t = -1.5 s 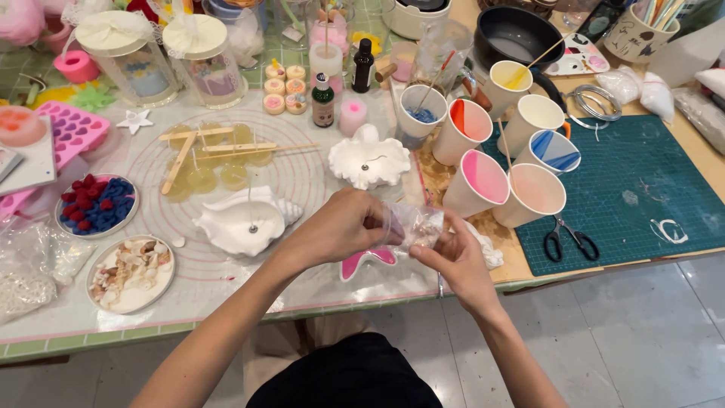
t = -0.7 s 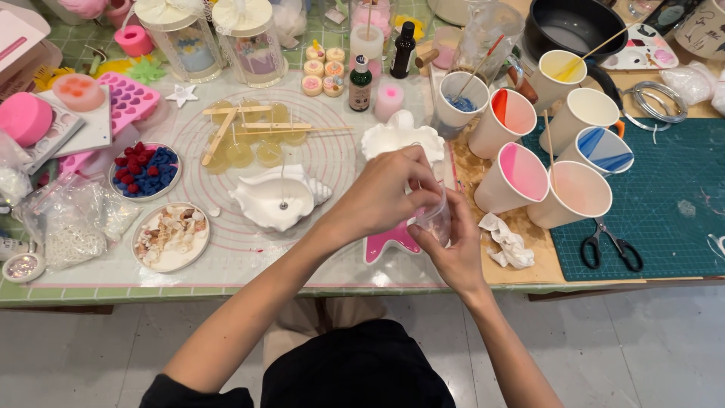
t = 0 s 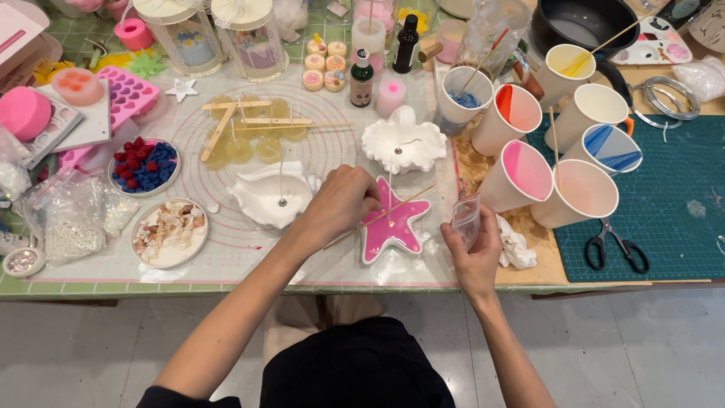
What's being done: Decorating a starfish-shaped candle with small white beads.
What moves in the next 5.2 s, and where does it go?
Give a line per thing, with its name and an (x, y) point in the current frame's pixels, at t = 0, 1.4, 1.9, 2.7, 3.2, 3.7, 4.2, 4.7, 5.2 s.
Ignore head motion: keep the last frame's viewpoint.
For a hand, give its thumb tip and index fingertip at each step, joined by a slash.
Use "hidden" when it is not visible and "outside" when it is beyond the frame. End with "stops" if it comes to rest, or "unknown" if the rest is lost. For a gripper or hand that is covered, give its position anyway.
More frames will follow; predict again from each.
left hand: (374, 204)/(379, 200) (403, 206)/(407, 201) (400, 201)/(401, 202) (395, 211)/(397, 211) (377, 221)/(380, 220) (375, 224)/(381, 218) (377, 227)/(377, 221) (373, 229)/(392, 208) (381, 224)/(382, 208)

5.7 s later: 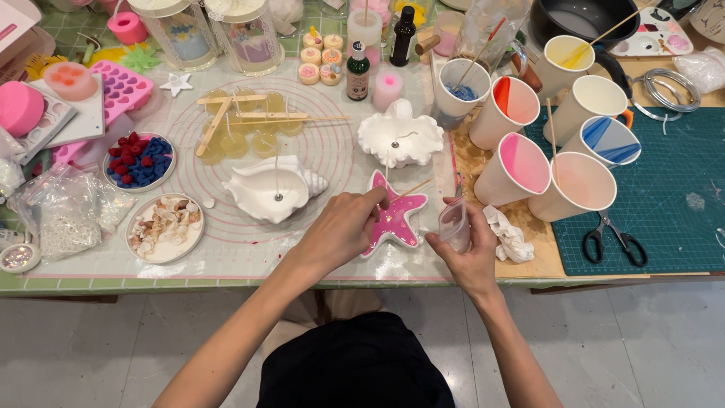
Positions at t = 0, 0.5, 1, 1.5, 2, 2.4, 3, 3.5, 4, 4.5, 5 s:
small clear zip bag of glitter flakes: (454, 226) (451, 227) (453, 228) (455, 228) (440, 234) (410, 238) (409, 238) (409, 240) (420, 230) (421, 222) (412, 220)
left hand: (370, 221)/(384, 205) (377, 225)/(385, 213) (379, 225)/(383, 215) (362, 206)/(378, 185) (380, 209)/(374, 209) (377, 212)/(372, 213) (376, 214)/(371, 214) (377, 214)/(372, 214) (373, 204)/(379, 203) stops
right hand: (428, 236)/(447, 204) (426, 238)/(443, 206) (428, 239)/(445, 207) (430, 238)/(446, 207) (419, 238)/(423, 221) (397, 235)/(393, 224) (397, 235)/(397, 227) (396, 238)/(389, 220) (405, 236)/(402, 222) (400, 227)/(397, 214) (396, 226)/(395, 213)

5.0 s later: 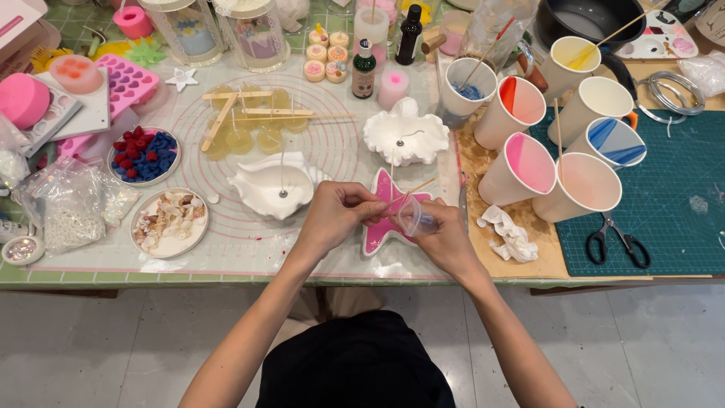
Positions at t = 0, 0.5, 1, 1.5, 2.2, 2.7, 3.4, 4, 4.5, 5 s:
small clear zip bag of glitter flakes: (416, 219) (424, 214) (438, 211) (411, 219) (406, 220) (423, 211) (412, 212) (435, 209) (449, 211) (459, 216)
left hand: (380, 202)/(382, 205) (382, 206)/(383, 205) (378, 197)/(387, 199) (365, 178)/(387, 183) (365, 203)/(365, 201) (355, 176)/(380, 212) (361, 188)/(369, 198) (391, 228)/(394, 218) (377, 229)/(376, 221) (380, 226)/(374, 220)
right hand: (400, 225)/(399, 212) (408, 224)/(405, 216) (412, 213)/(413, 221) (393, 218)/(389, 205) (394, 226)/(388, 216) (394, 213)/(387, 202) (390, 219)/(384, 213) (403, 223)/(404, 222) (416, 218)/(418, 216) (425, 223)/(427, 221)

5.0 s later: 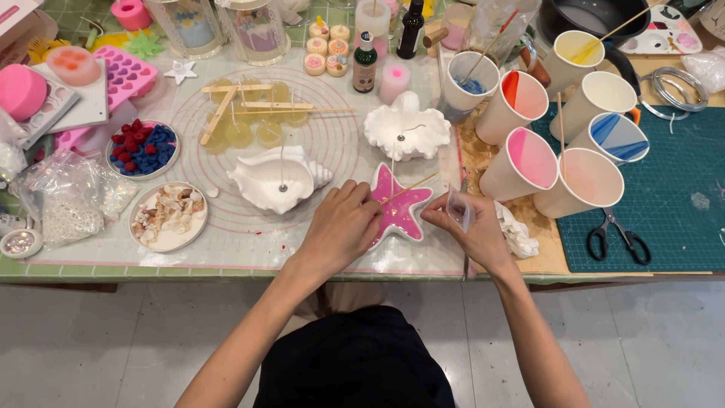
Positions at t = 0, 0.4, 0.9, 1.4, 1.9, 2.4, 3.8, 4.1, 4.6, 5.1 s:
small clear zip bag of glitter flakes: (459, 211) (436, 222) (430, 219) (437, 183) (442, 187) (442, 190) (462, 210) stops
left hand: (380, 221)/(374, 215) (407, 221)/(415, 209) (393, 227)/(423, 217) (399, 176)/(425, 169) (415, 194)/(424, 179) (422, 199)/(423, 194) (379, 217)/(380, 212) (367, 235)/(370, 231) (390, 224)/(388, 219) (390, 224)/(398, 221)
right hand: (425, 218)/(427, 216) (409, 248)/(421, 206) (459, 224)/(469, 180) (467, 182)/(457, 187) (457, 196)/(445, 183) (453, 209)/(491, 157) (445, 223)/(460, 190) stops

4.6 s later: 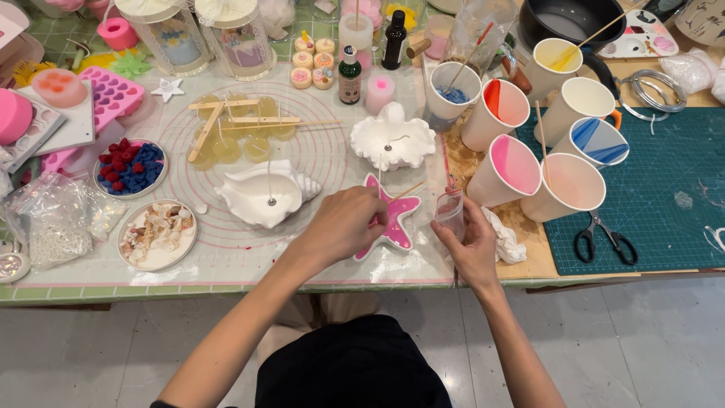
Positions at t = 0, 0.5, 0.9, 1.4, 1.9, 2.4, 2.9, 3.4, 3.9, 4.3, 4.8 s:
small clear zip bag of glitter flakes: (450, 213) (450, 213) (450, 213) (449, 213) (457, 212) (384, 201) (268, 234) (246, 229) (180, 217) outside outside
left hand: (380, 230)/(378, 225) (380, 230)/(387, 227) (379, 227)/(384, 225) (381, 220)/(387, 217) (381, 193)/(399, 188) (311, 171)/(347, 178) (244, 226)/(242, 216) (225, 215)/(228, 215) (137, 211)/(139, 212) outside (86, 130)/(78, 130)
right hand: (435, 227)/(448, 194) (434, 227)/(448, 194) (434, 226)/(448, 194) (434, 226)/(447, 195) (435, 225)/(456, 185) (401, 188)/(396, 184) (280, 207)/(276, 203) (262, 204)/(261, 206) (255, 203)/(240, 182) (277, 212)/(265, 191) (295, 212)/(284, 196)

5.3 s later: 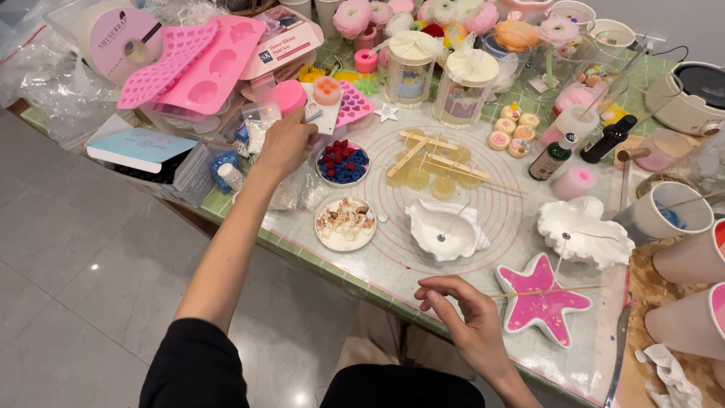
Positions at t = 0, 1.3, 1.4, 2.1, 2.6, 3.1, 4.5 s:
large clear bag of white beads: (288, 187) (380, 206) (392, 262) (457, 359) (456, 362) (462, 402) outside
left hand: (305, 147)/(309, 142) (336, 136)/(329, 121) (378, 226)/(371, 208) (434, 340)/(414, 324) (448, 344)/(419, 328) (464, 391)/(449, 371) outside/(647, 406)
right hand: (432, 299)/(422, 286) (453, 320)/(435, 300) (470, 346)/(451, 349) (463, 382)/(459, 351) (456, 382)/(449, 353) outside/(469, 403) outside/(637, 406)

